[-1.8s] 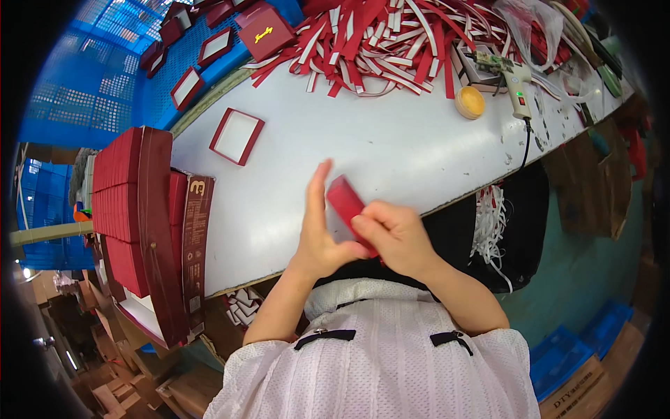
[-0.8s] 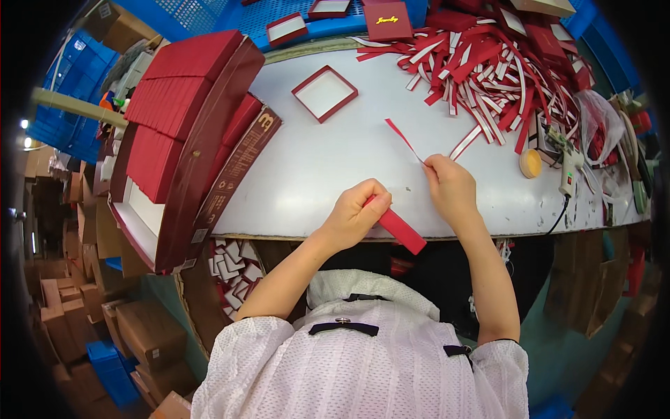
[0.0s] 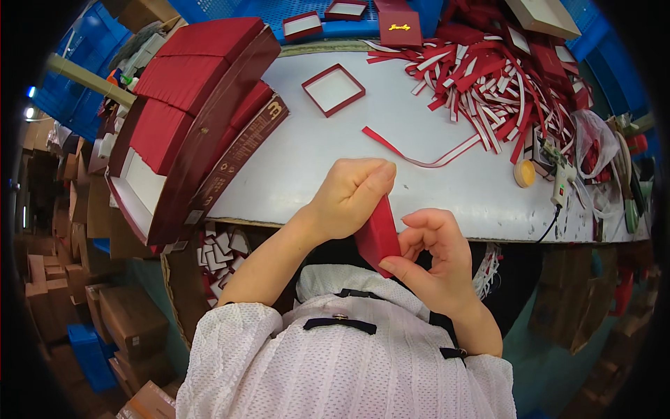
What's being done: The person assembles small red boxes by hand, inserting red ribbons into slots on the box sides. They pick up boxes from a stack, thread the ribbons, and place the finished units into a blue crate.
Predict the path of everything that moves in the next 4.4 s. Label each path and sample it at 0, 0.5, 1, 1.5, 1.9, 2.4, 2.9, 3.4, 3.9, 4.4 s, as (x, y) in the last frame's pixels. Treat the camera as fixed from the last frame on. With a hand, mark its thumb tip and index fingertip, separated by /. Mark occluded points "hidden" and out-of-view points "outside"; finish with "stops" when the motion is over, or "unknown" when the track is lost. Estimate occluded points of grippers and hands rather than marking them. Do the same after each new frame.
red box lid with gold lettering: (378, 235) (111, 155) (126, 120) (146, 126) hidden hidden hidden hidden hidden hidden
red adhesive ribbon strip: (429, 164) (429, 164) (429, 164) (429, 164) (404, 155) (413, 190) (441, 207) (451, 233) (394, 227) (520, 251)
white backing paper strip: hidden hidden hidden hidden hidden (409, 184) (441, 207) (484, 239) (497, 293) hidden
left hand: (387, 166)/(379, 199) (79, 175)/(90, 166) (101, 125)/(113, 121) (126, 123)/(146, 121) (102, 137)/(111, 132) (409, 178)/(412, 187) (443, 216)/(448, 229) (432, 227)/(440, 232) (325, 199)/(336, 222) (387, 142)/(387, 116)
right hand: (388, 262)/(406, 220) (387, 239)/(389, 219) (395, 225)/(396, 212) (392, 206)/(393, 198) (401, 150)/(408, 139) (426, 210)/(422, 219) (452, 235)/(463, 218) (491, 243)/(490, 242) (515, 290)/(518, 288) (507, 262)/(488, 262)

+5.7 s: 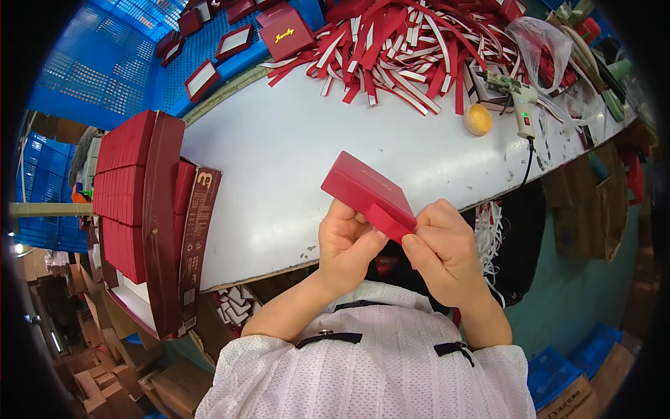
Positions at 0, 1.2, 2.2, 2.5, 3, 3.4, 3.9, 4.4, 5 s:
red box lid with gold lettering: (368, 194) (359, 181) (356, 191) (360, 180) (357, 184) (366, 190) (371, 195) (375, 224) (372, 243)
red adhesive ribbon strip: (392, 223) (403, 223) (396, 217) (394, 206) (384, 213) (393, 211) (428, 238) (416, 234) hidden
left hand: (383, 227)/(379, 190) (351, 200)/(363, 176) (335, 200)/(364, 179) (311, 175)/(341, 164) (337, 200)/(372, 176) (314, 181)/(346, 174) (333, 178)/(376, 173) (346, 189)/(389, 184) (363, 247)/(353, 232)
right hand: (406, 242)/(421, 254) (414, 231)/(417, 234) (418, 222)/(420, 206) (449, 210)/(447, 193) (419, 222)/(418, 204) (445, 201)/(445, 188) (452, 222)/(462, 205) (425, 234)/(452, 189) (402, 161)/(400, 148)

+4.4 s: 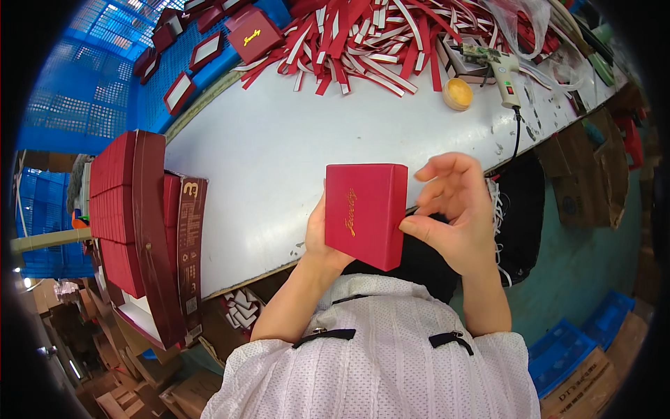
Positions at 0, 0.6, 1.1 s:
red box lid with gold lettering: (364, 214) (349, 238) (84, 291)
left hand: (324, 181)/(367, 171) (350, 238)/(338, 225) (83, 315)/(83, 306)
right hand: (407, 219)/(431, 169) (382, 146)/(379, 133) (413, 89)/(417, 90)

